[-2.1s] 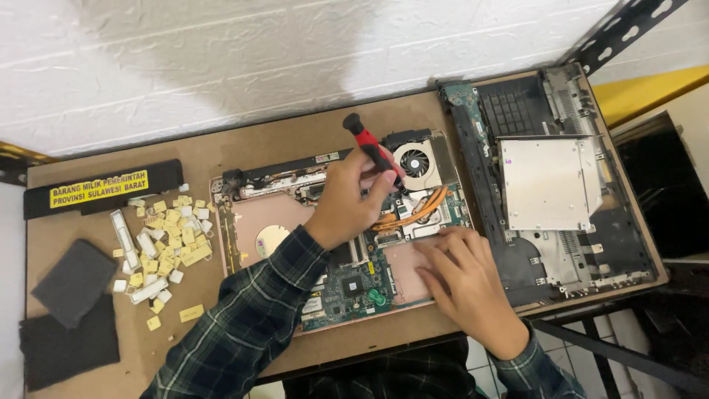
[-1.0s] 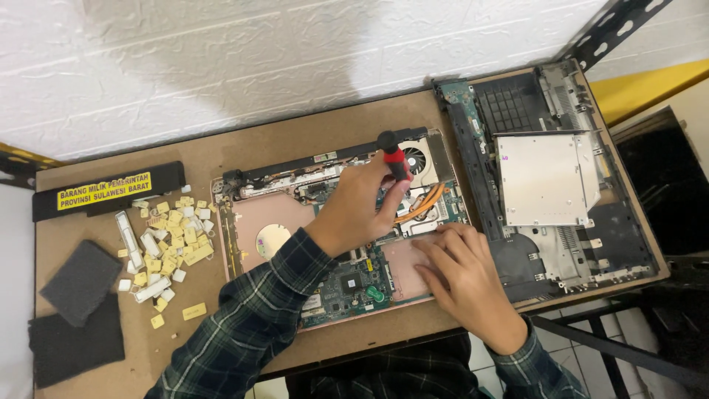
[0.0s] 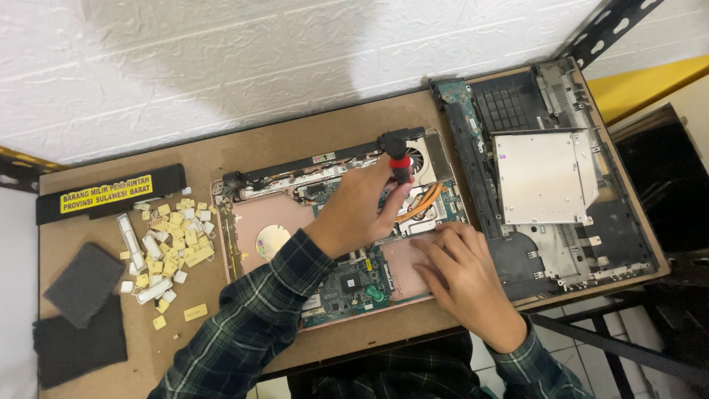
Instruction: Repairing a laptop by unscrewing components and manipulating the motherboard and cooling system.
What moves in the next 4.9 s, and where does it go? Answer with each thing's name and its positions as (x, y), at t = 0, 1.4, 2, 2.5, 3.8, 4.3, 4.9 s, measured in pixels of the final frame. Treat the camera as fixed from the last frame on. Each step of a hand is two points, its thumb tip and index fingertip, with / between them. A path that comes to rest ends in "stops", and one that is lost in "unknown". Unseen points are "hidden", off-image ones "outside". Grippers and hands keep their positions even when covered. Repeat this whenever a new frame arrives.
red and black screwdriver: (401, 172) (406, 175) (415, 169) stops
left hand: (408, 186)/(408, 179) (415, 190)/(422, 182) (417, 187)/(425, 173) (416, 189)/(415, 185) (419, 195)/(419, 178) (422, 192)/(420, 179) (420, 188)/(410, 184)
right hand: (418, 262)/(414, 240) (398, 163)/(396, 169) (399, 157)/(408, 154) (417, 156)/(399, 161) (393, 176)/(403, 168) (397, 178)/(403, 172) (418, 170)/(408, 167)

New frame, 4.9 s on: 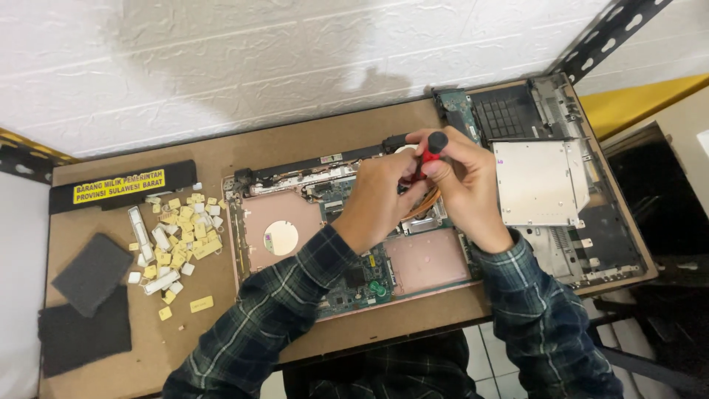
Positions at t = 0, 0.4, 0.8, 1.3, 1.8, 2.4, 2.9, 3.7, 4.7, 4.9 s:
red and black screwdriver: (421, 170) (423, 167) (426, 168) (425, 170) (424, 168) (423, 168) (426, 166) (353, 166) (355, 172) (356, 172)
left hand: (424, 185)/(415, 181) (431, 188)/(421, 185) (435, 185)/(425, 178) (434, 190)/(425, 174) (424, 185)/(421, 179) (427, 184)/(430, 174) (439, 182)/(418, 173) (370, 189)/(360, 157) (367, 190)/(364, 168) (366, 189)/(362, 168)
right hand: (425, 163)/(415, 162) (424, 167)/(422, 155) (427, 155)/(421, 156) (436, 157)/(416, 162) (421, 154)/(405, 142) (421, 165)/(416, 156) (443, 149)/(421, 150) (407, 182)/(402, 173) stops

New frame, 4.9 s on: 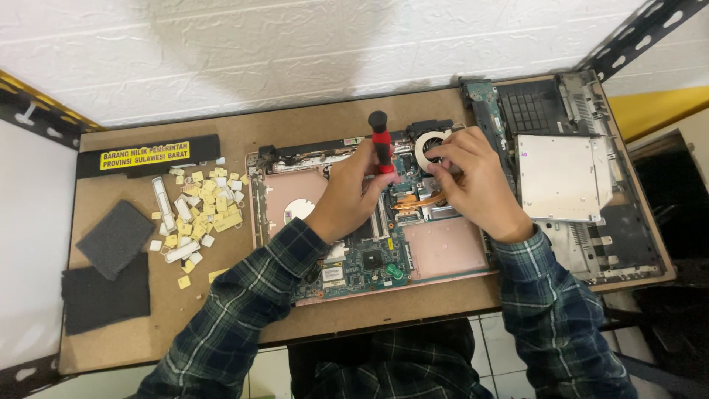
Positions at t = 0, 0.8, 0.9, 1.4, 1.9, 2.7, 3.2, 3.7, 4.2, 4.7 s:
red and black screwdriver: (383, 153) (393, 162) (398, 161) (409, 165) (402, 160) (399, 159) (406, 156) (408, 155) (405, 156) (396, 161)
left hand: (391, 171)/(389, 150) (404, 179)/(386, 169) (411, 191)/(400, 169) (419, 181)/(414, 167) (405, 179)/(407, 171) (402, 176)/(405, 172) (420, 180)/(418, 158) (414, 173)/(402, 162) (410, 173)/(396, 162) (408, 173)/(387, 167)
right hand: (432, 164)/(427, 157) (391, 150)/(385, 151) (401, 148)/(389, 149) (397, 154)/(401, 142) (384, 153)/(395, 150) (403, 147)/(383, 145) (408, 145)/(392, 129) (413, 139)/(398, 135) (398, 149)/(401, 141) (403, 146)/(385, 153)

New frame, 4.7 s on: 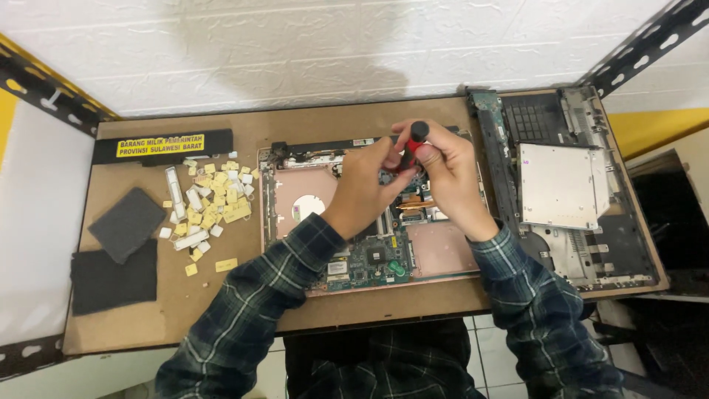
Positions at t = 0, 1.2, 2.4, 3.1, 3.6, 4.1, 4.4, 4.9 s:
red and black screwdriver: (407, 158) (405, 158) (197, 109) (179, 115) (185, 106) (182, 106) (193, 111) (197, 115)
left hand: (416, 172)/(396, 165) (415, 179)/(398, 167) (224, 125)/(217, 110) (211, 122)/(200, 107) (209, 117)/(207, 109) (201, 118)/(197, 92) stops
right hand: (416, 142)/(396, 150) (400, 149)/(394, 137) (423, 140)/(416, 133) (386, 174)/(385, 166) (389, 174)/(386, 165) (388, 175)/(384, 167) (389, 175)/(387, 165) (394, 173)/(390, 165)

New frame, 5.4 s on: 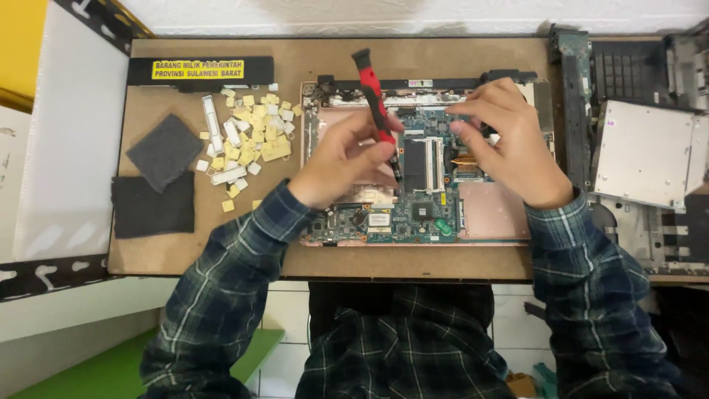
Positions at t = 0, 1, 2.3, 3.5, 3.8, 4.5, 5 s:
red and black screwdriver: (379, 114) (264, 87) (286, 97) (309, 85) (356, 106) (413, 107) (346, 203)
left hand: (393, 151)/(399, 130) (292, 96)/(287, 81) (284, 89)/(299, 94) (332, 102)/(328, 101) (368, 123)/(373, 105) (412, 113)/(404, 113) (356, 217)/(343, 206)
right hand: (452, 123)/(447, 115) (501, 195)/(475, 187) (474, 218)/(482, 186) (482, 202)/(496, 171) stops

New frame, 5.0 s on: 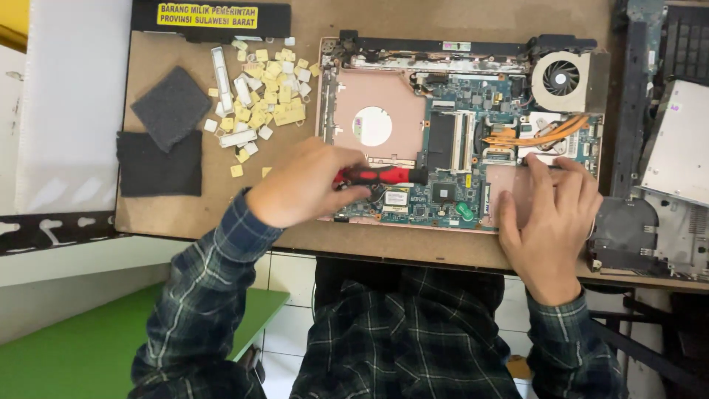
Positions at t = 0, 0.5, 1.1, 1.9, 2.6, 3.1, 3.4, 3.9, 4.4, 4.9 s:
red and black screwdriver: (361, 176) (401, 197) (321, 114) (339, 220) (320, 216) (291, 202) (294, 202) (304, 204) (365, 218) (383, 268)
left hand: (371, 192)/(357, 180) (397, 205)/(403, 197) (350, 128)/(374, 125) (357, 206)/(353, 188) (340, 210)/(337, 180) (306, 200)/(317, 180) (308, 199)/(317, 179) (313, 205)/(326, 175) (368, 210)/(362, 190) (392, 233)/(392, 213)
right hand: (510, 190)/(530, 158) (510, 189)/(529, 157) (505, 194)/(519, 160) (468, 212)/(472, 206) (463, 211)/(469, 199) stops

